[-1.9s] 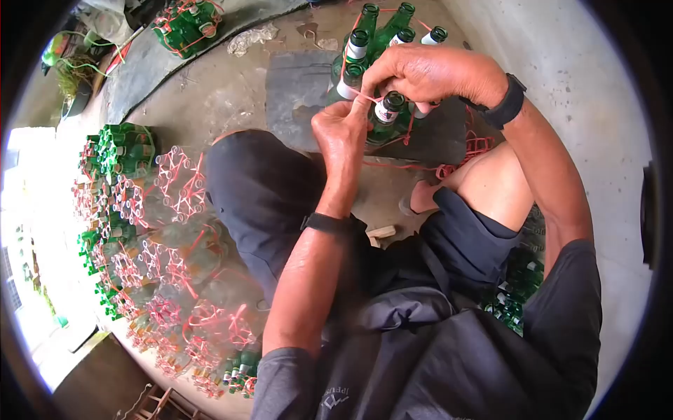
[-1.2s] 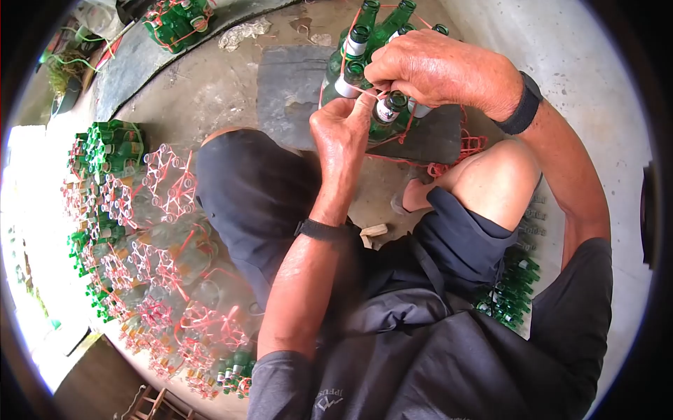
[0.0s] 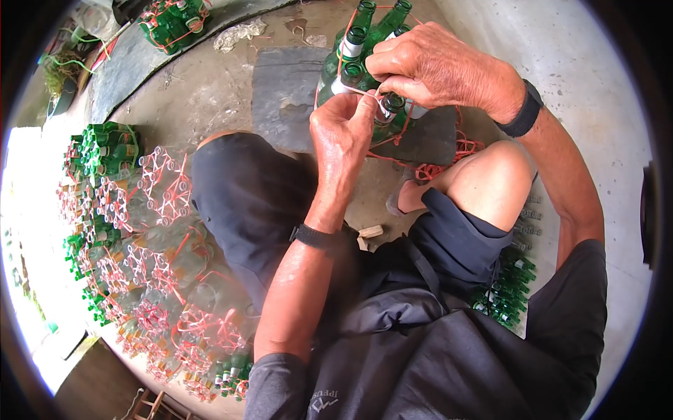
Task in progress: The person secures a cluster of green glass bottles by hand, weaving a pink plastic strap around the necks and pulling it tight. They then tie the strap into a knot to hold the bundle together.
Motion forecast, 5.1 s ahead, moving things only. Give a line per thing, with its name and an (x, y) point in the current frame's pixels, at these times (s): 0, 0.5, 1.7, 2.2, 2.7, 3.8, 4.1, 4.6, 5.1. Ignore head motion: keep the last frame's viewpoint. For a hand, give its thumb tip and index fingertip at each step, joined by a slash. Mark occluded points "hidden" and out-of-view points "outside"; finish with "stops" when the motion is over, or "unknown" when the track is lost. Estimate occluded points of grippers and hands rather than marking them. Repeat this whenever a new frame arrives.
left hand: (372, 94)/(374, 109) (370, 98)/(371, 103) (372, 93)/(377, 98) (364, 98)/(364, 103) (358, 103)/(357, 108) (360, 70)/(356, 67) (360, 58)/(356, 51) (348, 60)/(343, 61) (345, 64)/(343, 68)
right hand: (389, 87)/(399, 73) (404, 73)/(421, 61) (399, 48)/(397, 46) (406, 52)/(392, 58) (414, 58)/(412, 50) (391, 108)/(399, 92) (391, 109)/(402, 96) (392, 109)/(407, 102) (395, 117)/(410, 96)

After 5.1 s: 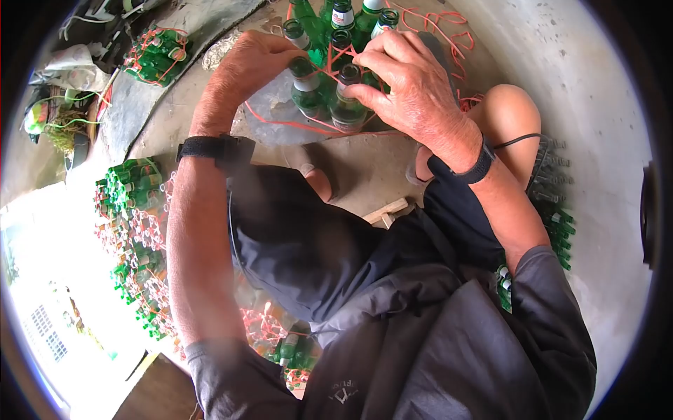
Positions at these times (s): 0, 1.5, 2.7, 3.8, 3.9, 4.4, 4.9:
pink plastic strap: (328, 71) (360, 76) (368, 73) (361, 86) (361, 87) (362, 82) (357, 80)
left hand: (298, 56)/(301, 60) (361, 76)/(359, 83) (377, 75)/(381, 81) (355, 98)/(352, 98) (356, 98)/(354, 100) (355, 86)/(351, 87) (352, 79)/(352, 91)
right hand: (355, 93)/(361, 67) (406, 26)/(382, 5) (378, 17)/(386, 19) (390, 24)/(392, 20) (390, 23)/(393, 19) (391, 26)/(400, 18) (375, 66)/(361, 77)

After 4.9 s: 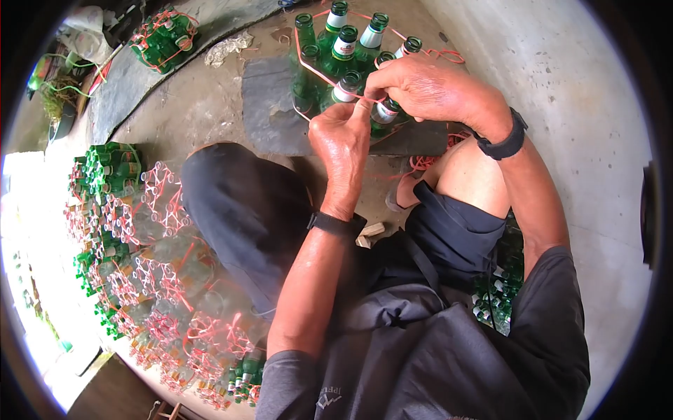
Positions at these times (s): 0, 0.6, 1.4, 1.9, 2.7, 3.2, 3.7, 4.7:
pink plastic strap: (370, 100) (368, 98) (376, 93) (381, 92) (383, 90) (382, 89) (382, 89) (375, 95)
left hand: (365, 98)/(360, 110) (365, 97)/(358, 113) (374, 96)/(373, 107) (375, 97)/(376, 105) (373, 94)/(379, 100) (375, 94)/(383, 99) (376, 93)/(385, 97) (365, 98)/(373, 103)
right hand: (392, 90)/(376, 98) (390, 92)/(381, 94) (403, 76)/(404, 70) (409, 65)/(419, 58) (401, 48)/(409, 51) (400, 47)/(400, 52) (388, 45)/(393, 50) (391, 53)/(392, 61)

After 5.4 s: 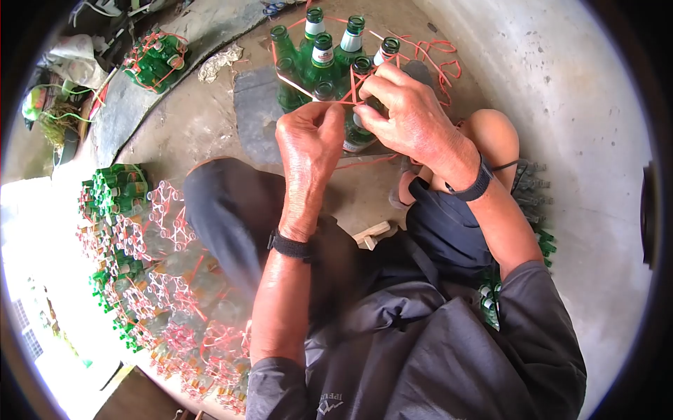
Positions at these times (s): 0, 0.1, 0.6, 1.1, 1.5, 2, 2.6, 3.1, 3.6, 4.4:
left hand: (334, 107)/(336, 108) (336, 107)/(333, 108) (331, 111)/(325, 114) (329, 93)/(325, 100) (331, 70)/(327, 66) (322, 71)/(315, 68) (307, 79)/(305, 79) (310, 84)/(306, 86) (318, 96)/(311, 99) (354, 105)/(351, 100)
right hand: (366, 105)/(370, 98) (366, 104)/(370, 97) (364, 103)/(371, 98) (364, 110)/(367, 98) (365, 110)/(366, 101) (363, 111)/(369, 101) (365, 116)/(371, 96) (368, 119)/(374, 92) (384, 105)/(384, 83) (401, 76)/(395, 54)

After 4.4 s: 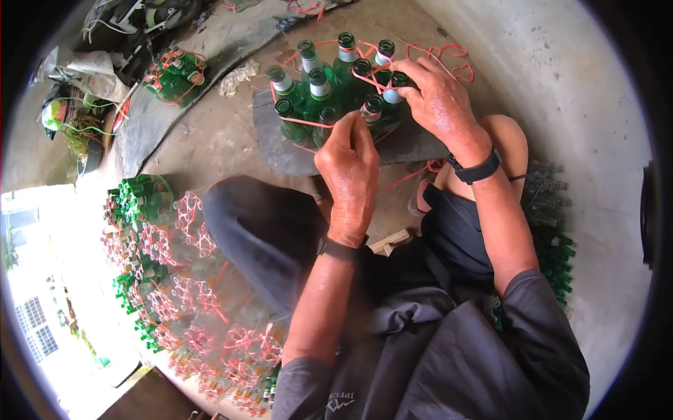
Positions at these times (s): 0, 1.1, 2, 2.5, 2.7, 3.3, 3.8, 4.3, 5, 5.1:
left hand: (360, 118)/(357, 113) (353, 118)/(358, 121) (346, 111)/(364, 144) (350, 117)/(365, 143) (350, 118)/(366, 143) (353, 117)/(365, 146) (354, 115)/(368, 138) (358, 114)/(370, 134) (360, 117)/(369, 126) (359, 117)/(369, 126)
right hand: (404, 87)/(396, 66) (370, 96)/(357, 93) (365, 107)/(362, 114) (363, 109)/(366, 105) (370, 104)/(365, 105) (367, 84)/(365, 85) (370, 82)/(367, 77) (356, 91)/(361, 82) (369, 70)/(375, 61) (367, 65)/(373, 58)

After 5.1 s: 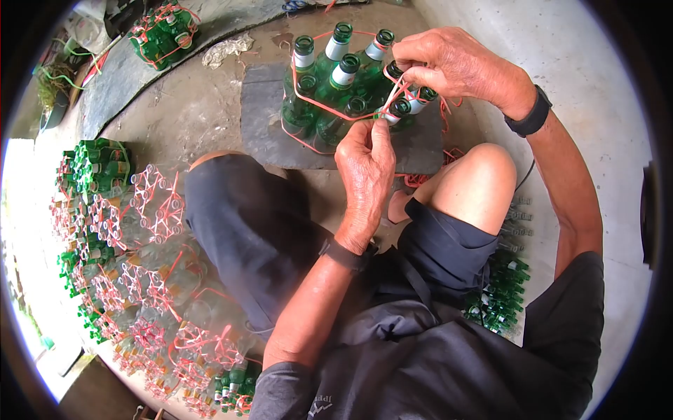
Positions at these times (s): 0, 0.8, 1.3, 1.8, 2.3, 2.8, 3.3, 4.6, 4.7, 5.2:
left hand: (380, 119)/(385, 131) (381, 117)/(386, 127) (382, 114)/(388, 124) (382, 113)/(386, 123) (381, 115)/(386, 126) (381, 114)/(386, 125) (380, 115)/(384, 131) (371, 122)/(372, 129) (368, 119)/(367, 126) (364, 117)/(355, 126)
right hand: (412, 71)/(418, 66) (409, 61)/(411, 60) (409, 64)/(405, 62) (406, 57)/(398, 54) (398, 54)/(393, 60) (391, 55)/(387, 60) (402, 57)/(388, 56) (387, 116)/(395, 104) stops

